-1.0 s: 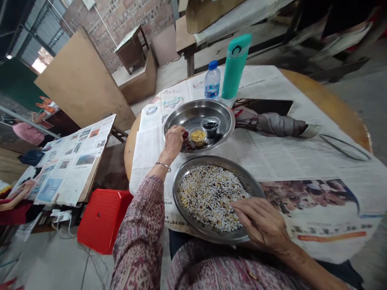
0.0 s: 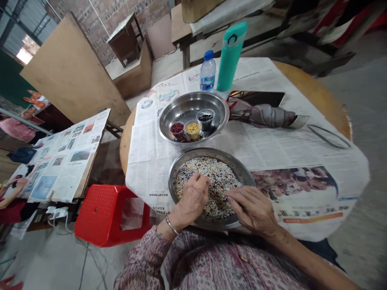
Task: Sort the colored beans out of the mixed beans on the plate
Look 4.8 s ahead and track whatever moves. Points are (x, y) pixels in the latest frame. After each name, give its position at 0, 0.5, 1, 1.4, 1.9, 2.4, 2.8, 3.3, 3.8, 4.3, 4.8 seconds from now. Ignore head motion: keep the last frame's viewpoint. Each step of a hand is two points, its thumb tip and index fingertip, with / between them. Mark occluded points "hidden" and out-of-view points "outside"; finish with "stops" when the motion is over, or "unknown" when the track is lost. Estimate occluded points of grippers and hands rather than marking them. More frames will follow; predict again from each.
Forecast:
left hand: (204, 185)/(211, 185) (203, 179)/(210, 178) (220, 177)/(226, 178) (216, 218)/(221, 218) (206, 177)/(201, 167) (204, 205)/(207, 195) (210, 173)/(210, 165) (213, 193)/(219, 196) (198, 201)/(196, 204) (198, 206)/(193, 210) (198, 211)/(192, 197)
right hand: (230, 196)/(223, 196) (233, 196)/(222, 191) (234, 196)/(223, 190) (233, 196)/(222, 190) (232, 196)/(222, 192) (232, 197)/(222, 193) (232, 196)/(224, 193) (232, 196)/(224, 192) (223, 204)/(220, 206) (212, 175)/(203, 172) (189, 207)/(184, 201)

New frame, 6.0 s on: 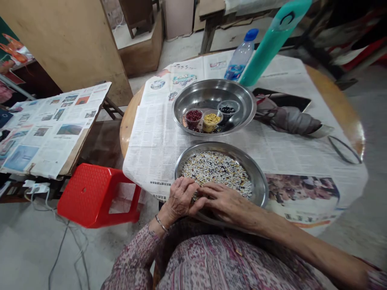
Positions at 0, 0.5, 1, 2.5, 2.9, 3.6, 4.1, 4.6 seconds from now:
left hand: (203, 199)/(200, 188) (205, 198)/(201, 190) (202, 196)/(200, 188) (202, 195)/(199, 194) (202, 195)/(199, 194) (200, 192)/(198, 193) stops
right hand: (205, 205)/(198, 205) (216, 170)/(210, 165) (196, 194)/(189, 190) (206, 120)/(204, 122) (212, 117)/(209, 122) (202, 161)/(197, 161) (209, 166)/(206, 167) (220, 184)/(212, 184)

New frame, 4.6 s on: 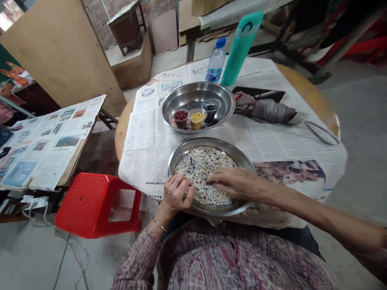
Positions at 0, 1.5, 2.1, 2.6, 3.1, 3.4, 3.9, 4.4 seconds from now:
right hand: (212, 178)/(205, 179) (200, 178)/(195, 180) (197, 163)/(193, 163) (206, 191)/(199, 190) (206, 170)/(196, 170) (194, 159)/(193, 153) (207, 177)/(205, 181) unknown

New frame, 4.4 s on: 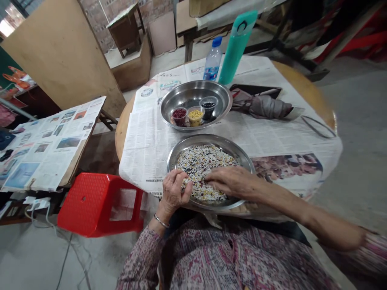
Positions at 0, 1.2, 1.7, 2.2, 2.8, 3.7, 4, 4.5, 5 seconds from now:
left hand: (189, 182)/(189, 179) (188, 181)/(189, 179) (189, 181)/(189, 179) (189, 182)/(188, 176) (188, 181)/(188, 177) (186, 180)/(188, 180) (185, 179)/(187, 180) (186, 179)/(188, 180) (198, 190)/(192, 169)

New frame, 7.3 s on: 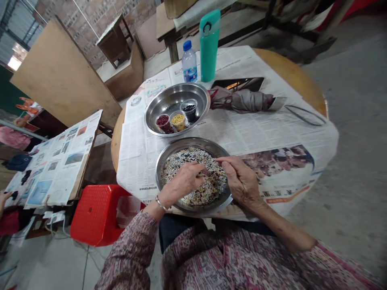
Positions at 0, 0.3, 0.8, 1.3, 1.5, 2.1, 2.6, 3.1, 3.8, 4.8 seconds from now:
left hand: (201, 175)/(208, 176) (201, 195)/(215, 193) (189, 164)/(198, 165) (175, 182)/(182, 183) (190, 183)/(196, 181) (193, 172)/(198, 173) (204, 183)/(211, 184) (189, 165)/(194, 164) (202, 164)/(206, 162) (206, 165)/(200, 152)

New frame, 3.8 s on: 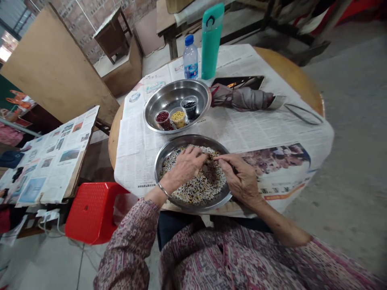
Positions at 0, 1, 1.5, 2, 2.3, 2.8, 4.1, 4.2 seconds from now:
left hand: (201, 162)/(205, 160) (205, 162)/(199, 149) (207, 179)/(211, 181) (174, 184)/(179, 185) (172, 187)/(176, 190) (173, 188)/(177, 190) (171, 184)/(175, 184) (171, 184)/(175, 184)
right hand: (221, 161)/(214, 162) (224, 161)/(214, 161) (229, 160)/(218, 163) (225, 161)/(217, 166) (217, 177)/(216, 180) (200, 176)/(187, 173) (185, 175)/(173, 170) (185, 171)/(175, 165)

